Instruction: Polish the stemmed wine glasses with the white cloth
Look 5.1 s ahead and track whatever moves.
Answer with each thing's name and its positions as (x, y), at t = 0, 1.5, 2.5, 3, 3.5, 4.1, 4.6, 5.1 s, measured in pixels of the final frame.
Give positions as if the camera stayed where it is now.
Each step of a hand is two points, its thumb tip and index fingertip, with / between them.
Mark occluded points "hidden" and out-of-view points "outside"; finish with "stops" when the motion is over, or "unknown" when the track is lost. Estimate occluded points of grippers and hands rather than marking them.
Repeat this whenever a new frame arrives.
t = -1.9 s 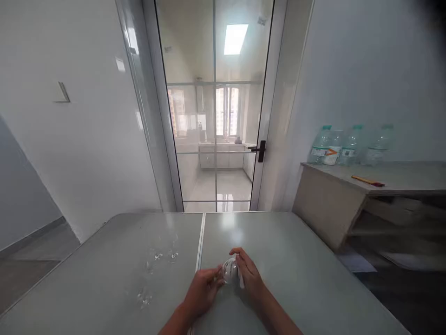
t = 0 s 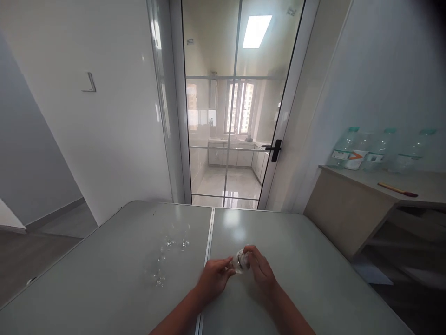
white cloth: (242, 260) (244, 266) (243, 259) (245, 266) (249, 262) (242, 257) (241, 247) (253, 262)
clear stemmed wine glass: (236, 263) (238, 269) (237, 263) (239, 268) (242, 271) (231, 261) (237, 265) (238, 259)
left hand: (236, 271)/(237, 262) (237, 271)/(236, 267) (234, 272)/(236, 263) (239, 272)/(234, 268) (242, 279)/(232, 275) (231, 258)/(218, 265) (237, 276)/(231, 287) (236, 268)/(232, 261)
right hand: (249, 252)/(244, 257) (248, 257)/(244, 259) (248, 249)/(242, 250) (248, 254)/(242, 256) (253, 244)/(248, 249) (250, 253)/(243, 237) (238, 261)/(232, 262) (248, 248)/(236, 248)

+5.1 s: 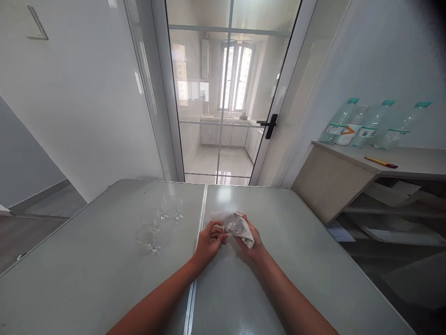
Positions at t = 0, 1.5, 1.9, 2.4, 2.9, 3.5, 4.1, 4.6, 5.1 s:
white cloth: (242, 230) (233, 233) (219, 238) (218, 251) (219, 250) (220, 246) stops
clear stemmed wine glass: (229, 228) (224, 228) (224, 221) (216, 227) stops
left hand: (227, 235)/(223, 229) (227, 234)/(221, 232) (224, 234)/(227, 233) (211, 220)/(217, 214) stops
right hand: (238, 218)/(227, 219) (229, 227)/(225, 218) (222, 228)/(219, 227) (218, 235)/(215, 239) (220, 234)/(215, 238) (220, 236)/(218, 233) (223, 232)/(219, 234) (223, 231)/(219, 236) (225, 230)/(223, 236)

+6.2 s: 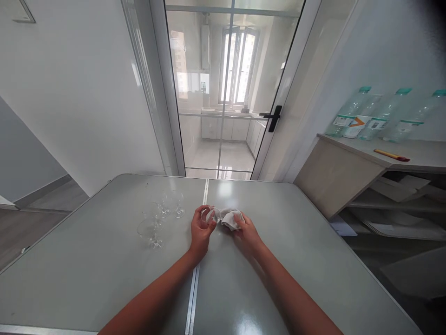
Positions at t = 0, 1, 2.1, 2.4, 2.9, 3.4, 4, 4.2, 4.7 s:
white cloth: (231, 220) (239, 213) (243, 215) (242, 216) (241, 217) (235, 223) (228, 231) (237, 223) (233, 230)
clear stemmed wine glass: (212, 217) (216, 219) (222, 222) (221, 222) (218, 222) (219, 221) (217, 222) (220, 222) (217, 219)
left hand: (215, 220)/(208, 208) (224, 225)/(218, 211) (230, 231)/(223, 215) (227, 229)/(222, 214) (226, 228)/(220, 213) (227, 229)/(221, 213) (221, 224)/(219, 215) (222, 225)/(220, 214) (221, 220)/(214, 210)

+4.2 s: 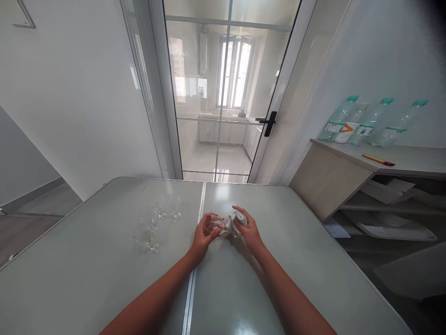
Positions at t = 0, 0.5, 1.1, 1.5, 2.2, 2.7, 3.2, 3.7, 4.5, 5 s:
white cloth: (234, 226) (231, 234) (227, 236) (228, 236) (247, 257) (248, 256) (249, 260) (224, 240) (222, 221) (221, 223)
clear stemmed wine glass: (217, 225) (213, 222) (214, 222) (218, 222) (231, 213) (239, 214) stops
clear stemmed wine glass: (175, 207) (175, 207) (175, 207) (175, 207) (175, 207) (175, 207) (177, 207) (196, 210) (206, 218) (204, 218)
left hand: (220, 228)/(218, 217) (219, 223)/(212, 213) (223, 227)/(213, 209) (225, 228)/(215, 207) (205, 214)/(200, 210) (186, 212)/(176, 213) (187, 205)/(179, 204) (197, 212)/(199, 204) (218, 228)/(215, 212) (215, 225)/(211, 211)
right hand: (236, 221)/(234, 214) (228, 234)/(222, 228) (227, 236)/(219, 226) (226, 237)/(218, 230) (231, 234)/(226, 219) (235, 230)/(234, 217) (240, 232)/(239, 230) (223, 244)/(215, 225) (229, 228)/(226, 219) (224, 234)/(224, 225)

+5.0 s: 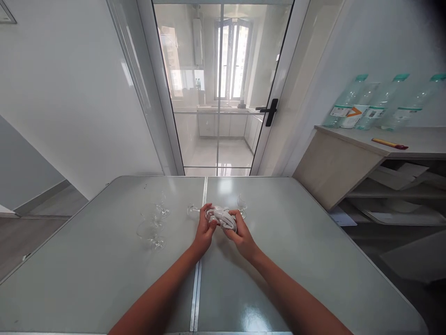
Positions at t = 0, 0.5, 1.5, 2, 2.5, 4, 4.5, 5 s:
white cloth: (223, 218) (222, 218) (226, 219) (226, 218) (228, 221) (230, 224) (230, 221) (242, 214)
clear stemmed wine glass: (204, 214) (208, 216) (209, 218) (207, 219) (209, 221) (211, 222) (209, 217) (214, 214)
left hand: (217, 220)/(213, 206) (218, 219)/(218, 211) (224, 225)/(220, 211) (222, 223)/(218, 213) (224, 224)/(219, 215) (226, 227)/(220, 218) (223, 225)/(216, 210) (215, 217)/(214, 210)
right hand: (226, 228)/(226, 220) (228, 240)/(212, 218) (234, 232)/(225, 208) (235, 234)/(221, 216) (237, 233)/(224, 213) (237, 232)/(224, 220) (237, 230)/(230, 202) (237, 224)/(230, 212)

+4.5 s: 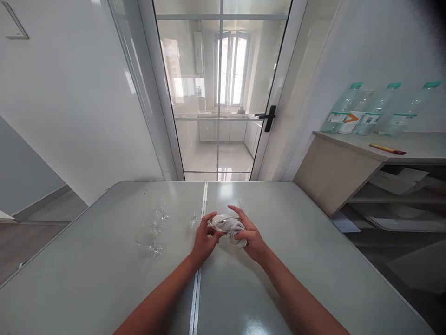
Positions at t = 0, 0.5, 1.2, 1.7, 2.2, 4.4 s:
white cloth: (230, 227) (242, 220) (243, 213) (238, 214) (233, 233) (239, 245)
clear stemmed wine glass: (209, 223) (213, 220) (222, 223) (217, 215) (222, 217) hidden
left hand: (223, 231)/(216, 215) (214, 223)/(214, 215) (221, 227)/(219, 218) (217, 224)/(220, 230) (220, 230)/(220, 243) (228, 257)/(222, 255)
right hand: (237, 237)/(230, 208) (237, 231)/(230, 218) (235, 225)/(231, 228) (243, 218)/(240, 207) (242, 221)/(232, 212) (239, 222)/(251, 236)

